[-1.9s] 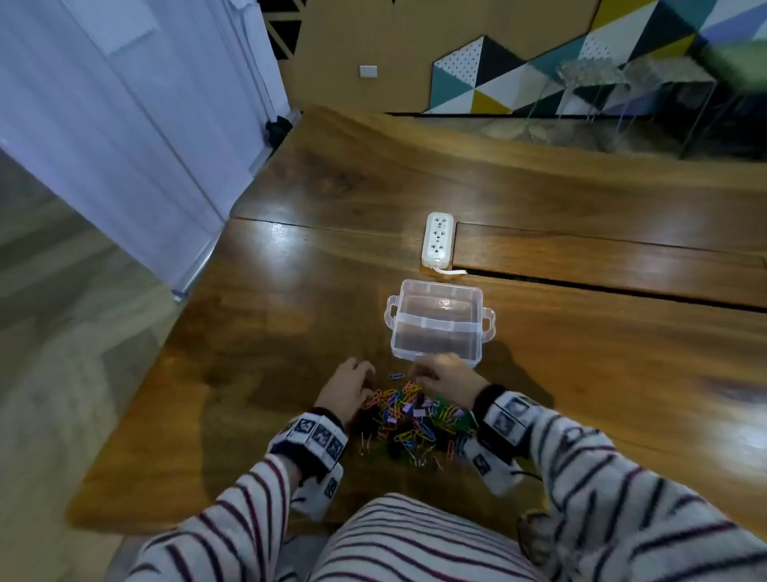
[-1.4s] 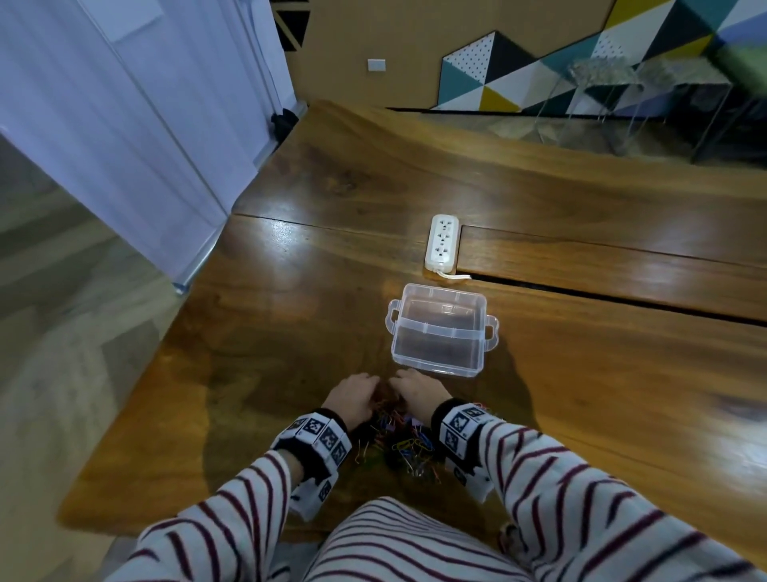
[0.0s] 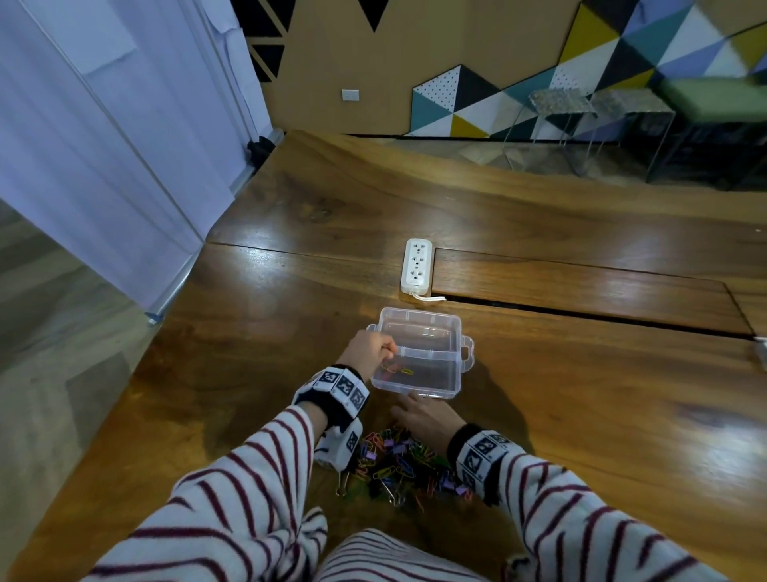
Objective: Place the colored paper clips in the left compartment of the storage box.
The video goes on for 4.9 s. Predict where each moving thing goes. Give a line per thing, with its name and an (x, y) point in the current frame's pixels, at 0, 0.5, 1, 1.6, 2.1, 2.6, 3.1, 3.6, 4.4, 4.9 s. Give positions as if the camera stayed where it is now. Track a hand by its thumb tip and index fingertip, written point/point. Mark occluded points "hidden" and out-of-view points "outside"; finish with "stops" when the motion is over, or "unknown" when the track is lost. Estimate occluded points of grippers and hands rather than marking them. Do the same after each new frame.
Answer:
left hand: (386, 350)/(395, 354) (370, 437)/(378, 419) (372, 443)/(374, 440) (356, 410)/(361, 410) (380, 374)/(382, 373) (372, 356)/(384, 352) (350, 459)/(336, 414) (342, 428)/(345, 427) (351, 433)/(359, 429) (356, 446)/(367, 434)
right hand: (409, 418)/(396, 409) (418, 416)/(415, 416) (411, 367)/(407, 367) (398, 434)/(393, 421) (416, 419)/(415, 417) (432, 377)/(425, 382) (389, 395)/(385, 386) (386, 434)/(386, 426) (413, 359)/(410, 359) (395, 416)/(394, 410)

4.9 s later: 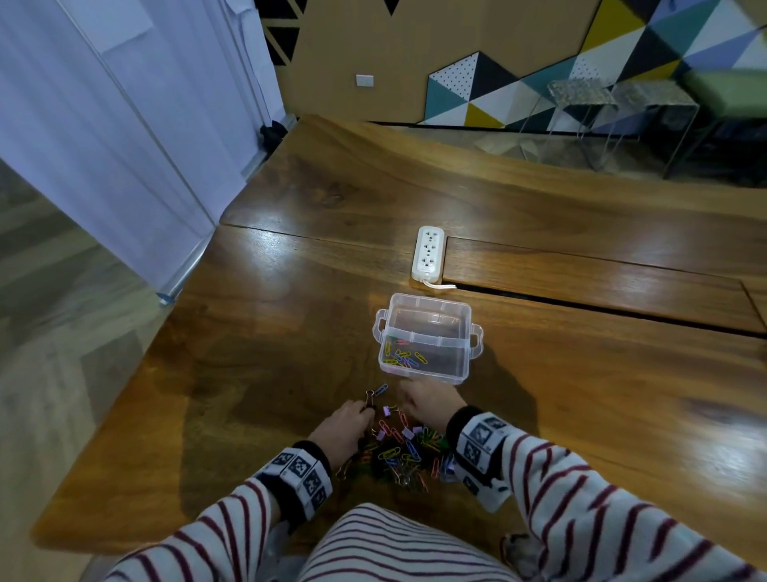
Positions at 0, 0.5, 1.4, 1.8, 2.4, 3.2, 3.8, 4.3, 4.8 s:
left hand: (364, 427)/(374, 416) (383, 372)/(383, 366) (365, 391)/(376, 391) (366, 461)/(380, 426) (371, 437)/(371, 424) (350, 430)/(363, 419) (389, 345)/(397, 340) (378, 364)/(385, 361) (392, 435)/(397, 399)
right hand: (403, 399)/(402, 394) (397, 419)/(391, 411) (436, 352)/(435, 347) (426, 345)/(413, 331) (399, 444)/(388, 438) (414, 360)/(405, 360) (431, 416)/(428, 408) (439, 417)/(434, 406) (436, 366)/(429, 364)

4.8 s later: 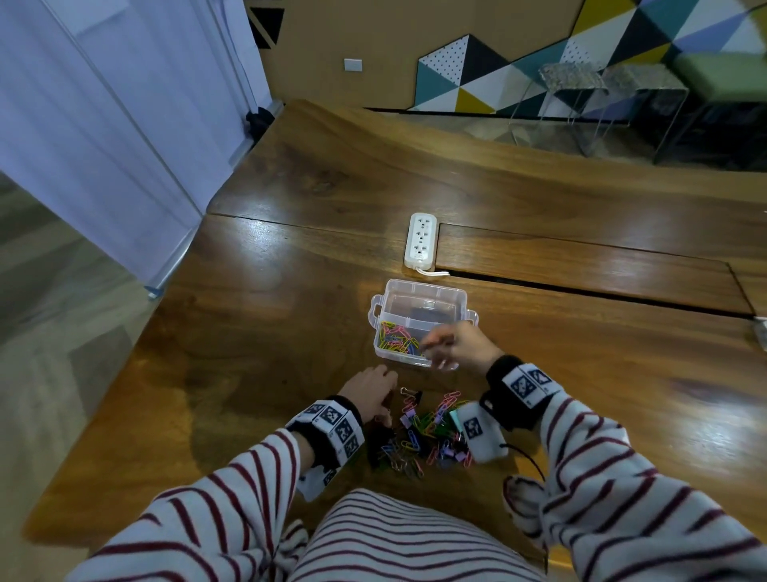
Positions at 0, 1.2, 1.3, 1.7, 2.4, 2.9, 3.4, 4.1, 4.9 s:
left hand: (387, 422)/(391, 386) (381, 372)/(387, 369) (385, 356)/(391, 350) (396, 338)/(403, 332) (361, 452)/(385, 423) (370, 441)/(378, 433) (372, 366)/(373, 361) (384, 330)/(392, 329) (412, 403)/(424, 390)
right hand: (430, 352)/(423, 350) (426, 407)/(425, 405) (426, 408)/(423, 407) (433, 356)/(432, 355) (437, 412)/(436, 393) (439, 411)/(431, 404) (436, 394)/(438, 390) (440, 338)/(440, 333) (438, 408)/(437, 399)

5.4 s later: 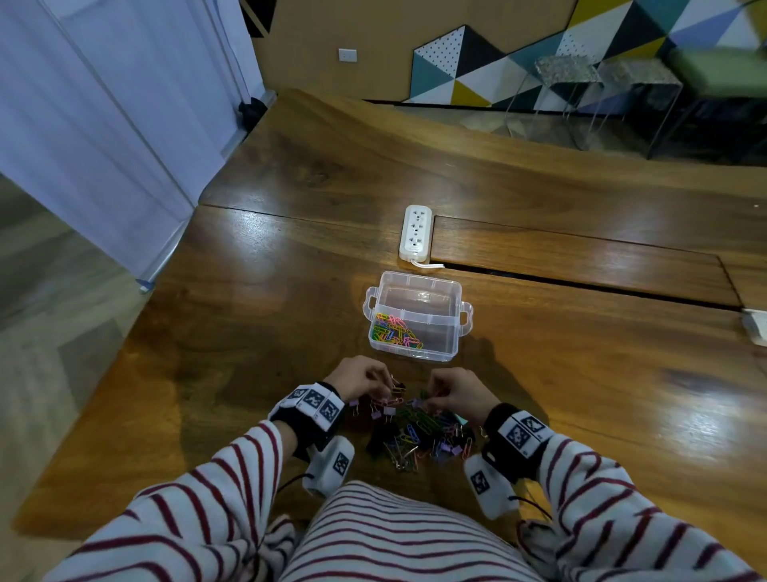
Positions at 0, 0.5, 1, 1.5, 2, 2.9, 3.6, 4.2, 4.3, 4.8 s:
left hand: (387, 391)/(390, 386) (384, 391)/(386, 389) (391, 334)/(390, 333) (380, 321)/(391, 319) (382, 370)/(391, 365) (402, 396)/(407, 373) (377, 355)/(386, 349) (391, 323)/(403, 319) (395, 327)/(407, 322) (380, 397)/(392, 379)
right hand: (425, 404)/(434, 398) (430, 399)/(424, 397) (429, 387)/(426, 385) (426, 332)/(423, 332) (429, 368)/(416, 362) (436, 396)/(433, 382) (434, 347)/(427, 346) (428, 368)/(416, 363) (432, 385)/(422, 379) (420, 404)/(414, 391)

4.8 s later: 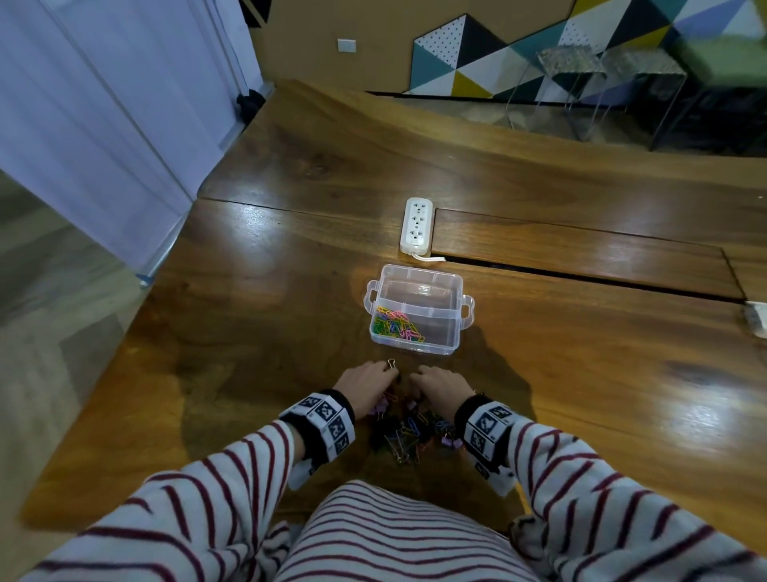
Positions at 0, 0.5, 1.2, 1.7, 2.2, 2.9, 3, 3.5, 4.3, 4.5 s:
bunch of green paper clips: hidden hidden (436, 381) (424, 324) stops
left hand: (381, 391)/(394, 372) (383, 394)/(384, 389) (392, 377)/(392, 371) (368, 359)/(374, 356) (363, 416)/(384, 396) (366, 409)/(386, 383) (367, 408)/(385, 387) (391, 386)/(399, 374) (405, 377)/(415, 356) (428, 383)/(440, 370)
right hand: (422, 397)/(415, 385) (429, 385)/(424, 377) (429, 366)/(429, 357) (419, 310)/(421, 300) (420, 344)/(411, 337) (423, 395)/(418, 385) (422, 394)/(418, 385) (443, 388)/(442, 380) (470, 377)/(459, 372) (469, 378)/(457, 371)

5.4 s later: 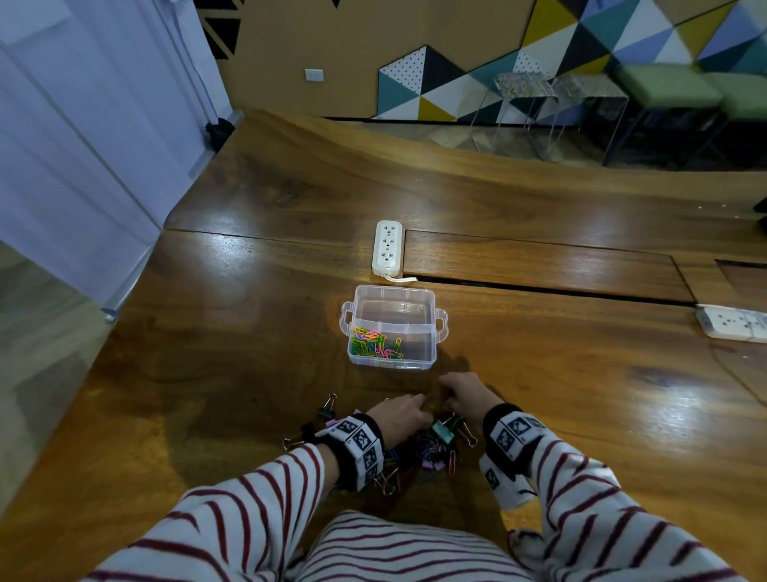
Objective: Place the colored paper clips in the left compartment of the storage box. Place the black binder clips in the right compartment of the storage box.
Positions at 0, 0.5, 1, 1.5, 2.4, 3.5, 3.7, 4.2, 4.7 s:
pile of colored paper clips and binder clips: (419, 451) (419, 451) (419, 451) (399, 456) (398, 443) stops
bunch of yellow paper clips: hidden (420, 337) (389, 343) stops
left hand: (418, 427)/(425, 422) (377, 339)/(379, 336) (365, 346)/(379, 340) (377, 442)/(392, 423) (358, 433)/(358, 420) (359, 435)/(370, 425) (360, 434)/(378, 416) (370, 394)/(372, 393) (364, 336)/(375, 334)
right hand: (447, 398)/(437, 397) (420, 347)/(423, 342) (408, 343)/(397, 340) (431, 433)/(416, 412) (427, 413)/(425, 404) (417, 421)/(419, 414) (416, 432)/(409, 415) (412, 432)/(402, 420) (426, 392)/(431, 384)

